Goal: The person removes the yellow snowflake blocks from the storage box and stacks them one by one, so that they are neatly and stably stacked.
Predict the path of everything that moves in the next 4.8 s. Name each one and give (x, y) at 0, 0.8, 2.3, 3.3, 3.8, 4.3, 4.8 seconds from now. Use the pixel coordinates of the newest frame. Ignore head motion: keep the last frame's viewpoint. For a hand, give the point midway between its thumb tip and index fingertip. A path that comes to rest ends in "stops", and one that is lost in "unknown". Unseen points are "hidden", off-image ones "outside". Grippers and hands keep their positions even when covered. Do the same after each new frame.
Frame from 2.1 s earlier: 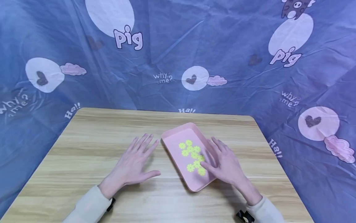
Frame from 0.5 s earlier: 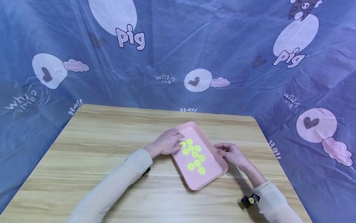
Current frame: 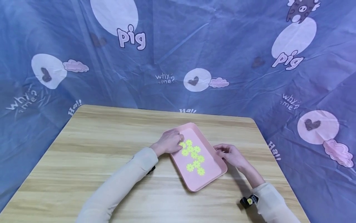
yellow snowflake block: (182, 145) (182, 145) (170, 136) (143, 138) (139, 141) stops
left hand: (185, 146) (185, 147) (172, 135) (142, 138) (139, 141) stops

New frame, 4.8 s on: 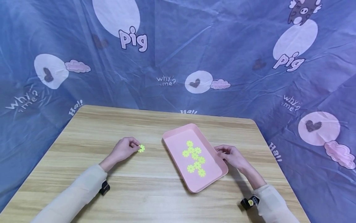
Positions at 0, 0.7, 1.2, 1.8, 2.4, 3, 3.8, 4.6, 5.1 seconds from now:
left hand: (141, 149) (143, 147) (160, 143) (181, 147) (186, 150) (188, 151) (190, 153) stops

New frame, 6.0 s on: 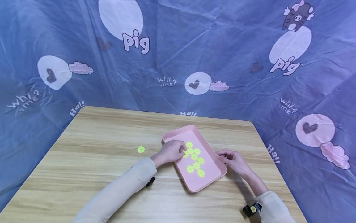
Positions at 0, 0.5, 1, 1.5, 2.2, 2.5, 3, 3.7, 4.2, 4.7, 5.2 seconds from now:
yellow snowflake block: (185, 154) (185, 150) (177, 147) (159, 142) (142, 148) (142, 149) stops
left hand: (188, 154) (186, 149) (179, 146) (159, 143) (143, 148) (142, 150) (141, 150) (142, 150) (147, 144) (165, 152) (185, 166)

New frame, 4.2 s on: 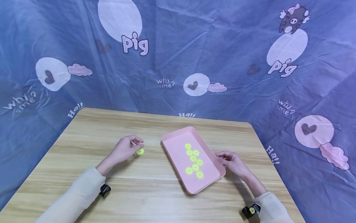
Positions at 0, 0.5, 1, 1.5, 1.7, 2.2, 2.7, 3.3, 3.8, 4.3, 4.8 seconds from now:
yellow snowflake block: (189, 170) (189, 170) (189, 170) (189, 170) (189, 170) (189, 170) (190, 171) (193, 172) (190, 170) (188, 165) (179, 153)
left hand: (145, 145) (164, 153) (184, 167) (191, 173) (193, 174) (195, 175) (195, 174) (197, 176) (193, 171) (192, 166) (180, 154)

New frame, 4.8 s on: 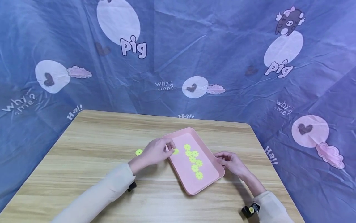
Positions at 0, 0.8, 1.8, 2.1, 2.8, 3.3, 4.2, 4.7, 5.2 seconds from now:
yellow snowflake block: (175, 151) (156, 144) (140, 151) stops
left hand: (177, 152) (155, 145) (140, 153) (139, 153) (139, 152) (141, 149) (160, 149) (175, 150) (185, 148)

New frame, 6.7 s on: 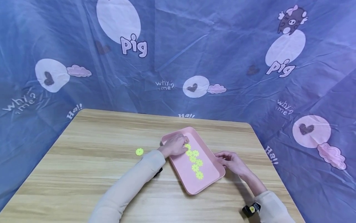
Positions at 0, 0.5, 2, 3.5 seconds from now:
yellow snowflake block: (187, 147) (187, 147) (187, 148) (168, 147)
left hand: (191, 147) (190, 148) (188, 147) (169, 148)

